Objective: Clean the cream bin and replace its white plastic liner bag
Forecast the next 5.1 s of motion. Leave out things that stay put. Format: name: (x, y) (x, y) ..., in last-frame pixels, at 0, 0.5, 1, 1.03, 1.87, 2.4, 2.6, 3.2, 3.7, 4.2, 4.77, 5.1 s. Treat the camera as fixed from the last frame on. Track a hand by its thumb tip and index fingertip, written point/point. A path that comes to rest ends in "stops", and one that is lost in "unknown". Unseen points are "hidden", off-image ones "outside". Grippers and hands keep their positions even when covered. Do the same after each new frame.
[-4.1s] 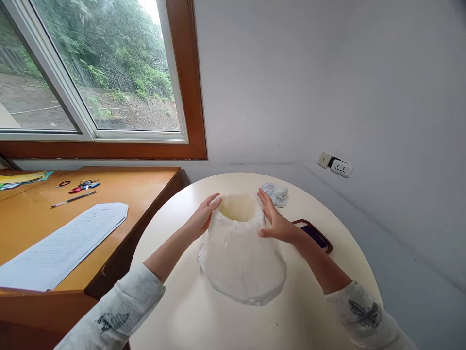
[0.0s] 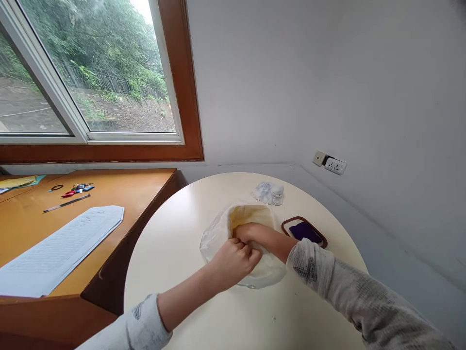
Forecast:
cream plastic bin: (249, 233) (248, 233) (241, 229) (241, 228) (241, 218) stops
white plastic liner bag: (253, 262) (255, 260) (250, 256) (250, 256) (244, 234) stops
brown bin rim ring: (304, 233) (304, 233) (304, 233) (304, 233) (304, 233) (304, 233) (303, 232) (305, 233) (280, 181) (240, 176) (261, 167) (262, 167)
left hand: (247, 253)/(249, 259) (243, 251)/(246, 256) (234, 246)/(243, 247) (234, 244)/(242, 246) (232, 231)/(214, 196) (208, 218)/(204, 219) (190, 210)/(183, 229) (190, 206)/(194, 210) (218, 184)/(202, 158) (225, 194)/(227, 181) (225, 201)/(224, 188) (225, 203)/(227, 197)

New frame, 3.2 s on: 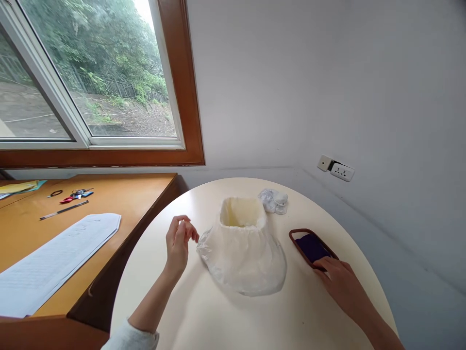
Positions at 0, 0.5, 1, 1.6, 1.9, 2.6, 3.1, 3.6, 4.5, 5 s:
cream plastic bin: (242, 233) (242, 233) (242, 233) (242, 233) (242, 232) (239, 227) (238, 219) (237, 225) stops
white plastic liner bag: (242, 253) (242, 253) (242, 253) (242, 253) (242, 251) (238, 247) (243, 255) (236, 246) stops
brown bin rim ring: (314, 250) (286, 194) (241, 188) (264, 177) (266, 177) (266, 178) (270, 175) (242, 195) (238, 207) (238, 208)
left hand: (185, 221)/(190, 225) (216, 198)/(199, 169) (223, 210)/(226, 194) (224, 215)/(224, 199) (224, 217)/(227, 209) (218, 211)/(222, 208) (265, 242)/(265, 219) (210, 201)/(208, 195) (219, 207)/(223, 202) (220, 208)/(222, 203)
right hand: (316, 268)/(313, 268) (310, 223)/(301, 214) (269, 213)/(261, 212) (283, 201)/(278, 200) (283, 200)/(280, 199) (286, 200)/(281, 199) (286, 198)/(282, 197) (256, 215)/(253, 213) (248, 227)/(248, 229) (259, 215)/(258, 203)

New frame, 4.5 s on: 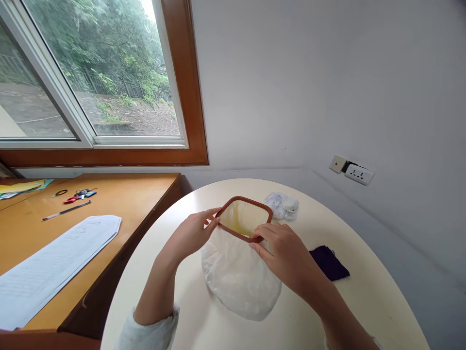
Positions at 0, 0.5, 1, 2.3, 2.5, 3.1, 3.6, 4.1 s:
cream plastic bin: (242, 243) (243, 243) (243, 243) (233, 242) (229, 244) (230, 245) (235, 247) (235, 254)
white plastic liner bag: (240, 270) (242, 270) (242, 269) (225, 266) (221, 267) (222, 268) (224, 271) (228, 284)
brown bin rim ring: (244, 219) (244, 219) (243, 218) (233, 222) (227, 226) (228, 227) (236, 229) (238, 237)
left hand: (222, 218)/(226, 211) (223, 219)/(225, 212) (221, 221)/(222, 214) (216, 213)/(214, 214) (213, 221)/(207, 223) (211, 227)/(212, 223) (214, 235)/(212, 245) (215, 248)/(218, 247)
right hand: (256, 243)/(255, 245) (269, 228)/(266, 213) (268, 226)/(266, 208) (267, 229)/(260, 233) (270, 225)/(255, 212) (267, 229)/(253, 212) (268, 225)/(255, 211) (278, 217)/(269, 204)

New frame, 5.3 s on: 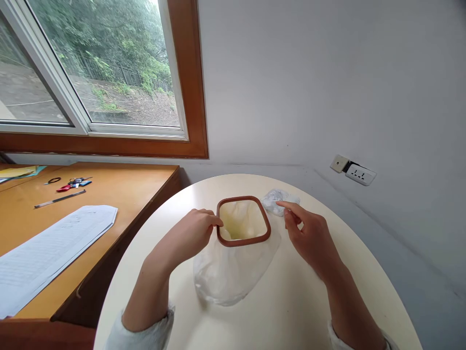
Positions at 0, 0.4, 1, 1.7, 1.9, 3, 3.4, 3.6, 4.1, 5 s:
cream plastic bin: (242, 239) (243, 252) (241, 251) (241, 237) (241, 231) (247, 245) (269, 245) (284, 249) (326, 256) (326, 252)
white plastic liner bag: (234, 262) (241, 280) (239, 278) (238, 264) (240, 251) (236, 272) (262, 265) (271, 267) (314, 270) (311, 262)
brown bin rim ring: (243, 221) (243, 240) (242, 239) (242, 231) (243, 229) (250, 232) (274, 226) (292, 228) (336, 228) (339, 225)
dark purple cloth: (336, 261) (336, 261) (336, 261) hidden hidden (319, 257) (335, 285) (347, 307) (358, 310) (358, 297)
left hand: (210, 225)/(225, 232) (216, 223)/(225, 233) (220, 223)/(228, 225) (220, 212)/(204, 226) (219, 208)/(204, 223) (225, 217)/(210, 231) (247, 225)/(240, 236) (266, 227)/(259, 239) (321, 234)/(321, 256) (253, 264)/(244, 263)
right hand: (289, 214)/(276, 205) (282, 216)/(271, 211) (273, 221)/(264, 224) (273, 220)/(287, 239) (275, 219)/(289, 238) (318, 263)/(315, 256) (332, 299)/(329, 285) (343, 323)/(339, 307) (341, 330)/(333, 308) (342, 318)/(337, 296)

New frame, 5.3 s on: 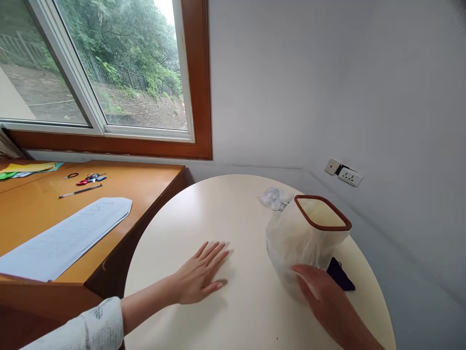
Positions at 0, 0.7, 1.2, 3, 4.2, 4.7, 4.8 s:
cream plastic bin: (312, 237) (312, 237) (312, 237) (278, 243) hidden hidden hidden
white plastic liner bag: (300, 247) (300, 247) (300, 247) (268, 258) hidden hidden hidden
brown bin rim ring: (323, 213) (323, 213) (323, 213) (289, 224) (263, 215) (320, 217) (315, 224)
left hand: (220, 285)/(230, 252) (219, 289)/(229, 257) (221, 288)/(230, 256) (258, 265)/(240, 223) unknown

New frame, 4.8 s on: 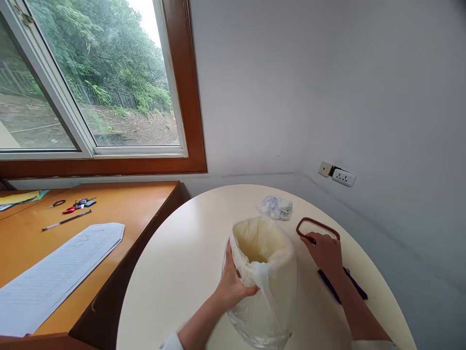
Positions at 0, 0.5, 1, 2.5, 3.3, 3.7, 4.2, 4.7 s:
white plastic liner bag: hidden (263, 288) (254, 283) (258, 259) (266, 208) (271, 243) (245, 244) (237, 267)
brown bin rim ring: (318, 233) (312, 241) (316, 247) stops
right hand: (303, 237)/(305, 240) (296, 244)/(297, 240) (289, 250)/(287, 240) (292, 252)/(289, 252) (345, 208)/(336, 199) (319, 225)/(310, 216) (249, 281)/(235, 268) unknown

